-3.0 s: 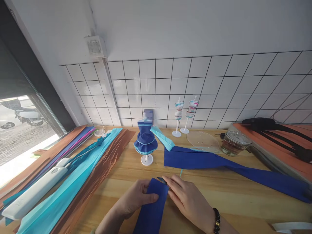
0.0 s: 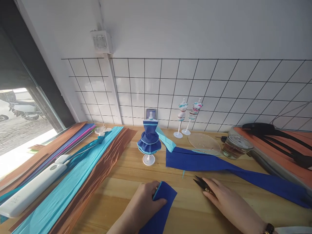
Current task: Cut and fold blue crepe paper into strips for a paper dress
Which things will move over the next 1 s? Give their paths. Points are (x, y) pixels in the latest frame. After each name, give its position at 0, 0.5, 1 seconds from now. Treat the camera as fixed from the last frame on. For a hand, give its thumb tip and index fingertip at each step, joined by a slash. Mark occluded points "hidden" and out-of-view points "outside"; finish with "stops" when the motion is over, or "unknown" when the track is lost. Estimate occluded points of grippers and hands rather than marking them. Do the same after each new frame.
yellow and black thread snips: (205, 187) (216, 193) (216, 193)
left hand: (163, 202)/(164, 200) (170, 209)/(166, 196) (171, 204)/(166, 199)
right hand: (207, 190)/(202, 180) (169, 189)/(165, 191) (181, 196)/(174, 186)

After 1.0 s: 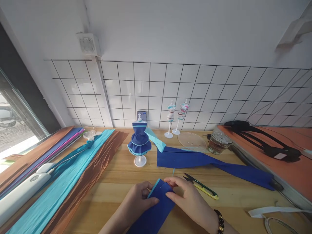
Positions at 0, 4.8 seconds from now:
wide blue paper strip with turquoise edge: (154, 210) (175, 212)
right hand: (169, 193)/(163, 184) (195, 171)/(197, 171)

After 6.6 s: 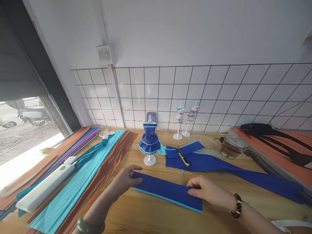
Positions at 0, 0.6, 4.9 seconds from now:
wide blue paper strip with turquoise edge: (167, 191) (179, 207) (160, 195)
magenta crepe paper sheet: (80, 144) (80, 144) (35, 160)
left hand: (144, 180)/(143, 171) (175, 187)/(167, 159) (41, 133)/(43, 137)
right hand: (188, 195)/(188, 199) (168, 172)/(168, 174) unknown

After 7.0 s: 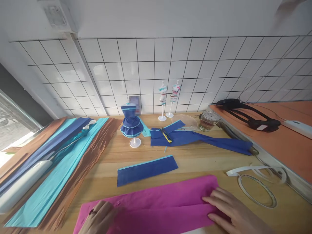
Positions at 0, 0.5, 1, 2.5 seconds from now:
magenta crepe paper sheet: (151, 209) (159, 209) (153, 207) (152, 194)

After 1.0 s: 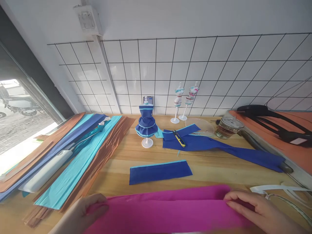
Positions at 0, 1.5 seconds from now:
magenta crepe paper sheet: (166, 211) (166, 197)
left hand: (110, 205)/(105, 215) (106, 179)/(107, 178)

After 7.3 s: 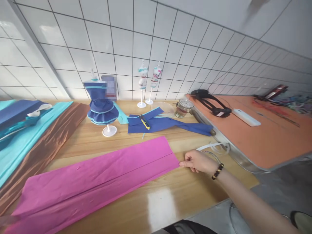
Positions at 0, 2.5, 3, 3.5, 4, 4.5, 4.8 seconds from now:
magenta crepe paper sheet: (105, 180) (118, 175) (118, 175) (118, 176) (120, 175) stops

